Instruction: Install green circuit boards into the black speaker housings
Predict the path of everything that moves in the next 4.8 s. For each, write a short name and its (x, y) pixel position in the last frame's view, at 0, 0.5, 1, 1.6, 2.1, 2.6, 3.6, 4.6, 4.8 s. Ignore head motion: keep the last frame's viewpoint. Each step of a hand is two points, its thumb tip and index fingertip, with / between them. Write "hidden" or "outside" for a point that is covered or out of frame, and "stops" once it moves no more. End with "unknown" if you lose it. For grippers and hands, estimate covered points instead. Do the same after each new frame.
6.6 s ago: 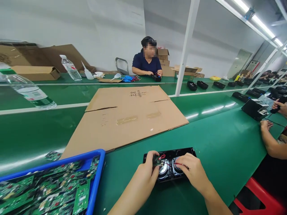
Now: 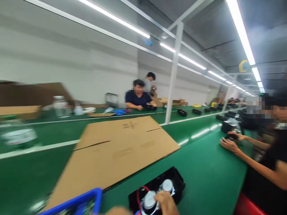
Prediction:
green circuit board: hidden hidden hidden (123, 186) (130, 182) (133, 183) (135, 191) (146, 195) (146, 196)

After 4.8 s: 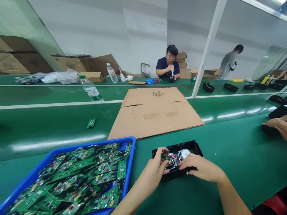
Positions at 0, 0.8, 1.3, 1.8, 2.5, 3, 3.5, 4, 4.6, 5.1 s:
green circuit board: (167, 159) (168, 159) (170, 159) (172, 163) (162, 160) (166, 155) (168, 156) (171, 158) (175, 161) (174, 161)
left hand: (168, 159)/(169, 153) (169, 164)/(170, 155) (168, 163)/(174, 156) (168, 166)/(178, 161) (164, 165)/(167, 161) (167, 158)/(167, 152) (168, 160)/(170, 153) (169, 162)/(173, 157) (169, 165)/(176, 159) (171, 164)/(176, 159)
right hand: (189, 169)/(178, 171) (174, 163)/(173, 167) (173, 163)/(172, 167) (173, 165)/(170, 165) (175, 160)/(174, 165) (180, 156)/(177, 157) (176, 161)/(173, 164) (176, 162)/(175, 166) (179, 161)/(176, 168) (178, 162)/(177, 169)

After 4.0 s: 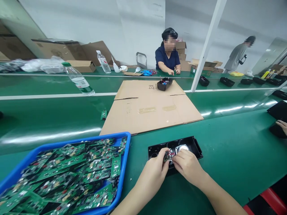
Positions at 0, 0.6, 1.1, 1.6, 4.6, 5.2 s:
green circuit board: (169, 155) (172, 158) (172, 158) (172, 161) (245, 133) hidden
left hand: (167, 159)/(171, 153) (167, 162)/(174, 156) (169, 161)/(174, 155) (169, 164)/(175, 159) unknown
right hand: (174, 158)/(173, 163) (177, 158)/(173, 165) (176, 158)/(175, 165) (174, 158)/(172, 156) (202, 151)/(203, 145) (204, 151)/(205, 145)

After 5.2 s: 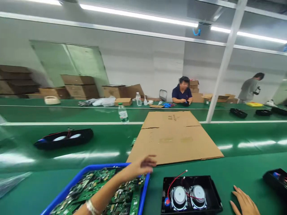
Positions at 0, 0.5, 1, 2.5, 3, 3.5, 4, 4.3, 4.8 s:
green circuit board: (134, 142) (134, 141) (130, 146) (148, 213) outside outside outside outside (183, 191)
left hand: (151, 173)/(155, 158) (135, 141)/(133, 141) (132, 148)/(129, 152) (144, 214)/(148, 198) (149, 214)/(155, 200) outside/(156, 201) (154, 210)/(156, 198) outside/(156, 213) (183, 190)/(183, 184)

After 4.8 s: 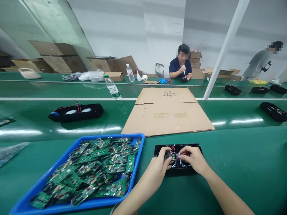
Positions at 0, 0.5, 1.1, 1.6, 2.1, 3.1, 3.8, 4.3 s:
left hand: (170, 156)/(172, 151) (169, 157)/(171, 153) (170, 160)/(175, 153) (169, 160)/(176, 155) (165, 158)/(168, 156) (166, 157)/(169, 152) (168, 159)/(171, 154) (169, 160)/(173, 157)
right hand: (179, 156)/(178, 156) (175, 158)/(174, 162) (175, 157)/(174, 163) (174, 158)/(175, 162) (171, 160)/(170, 151) (176, 154)/(176, 159) (177, 154)/(177, 160) (175, 155)/(175, 159)

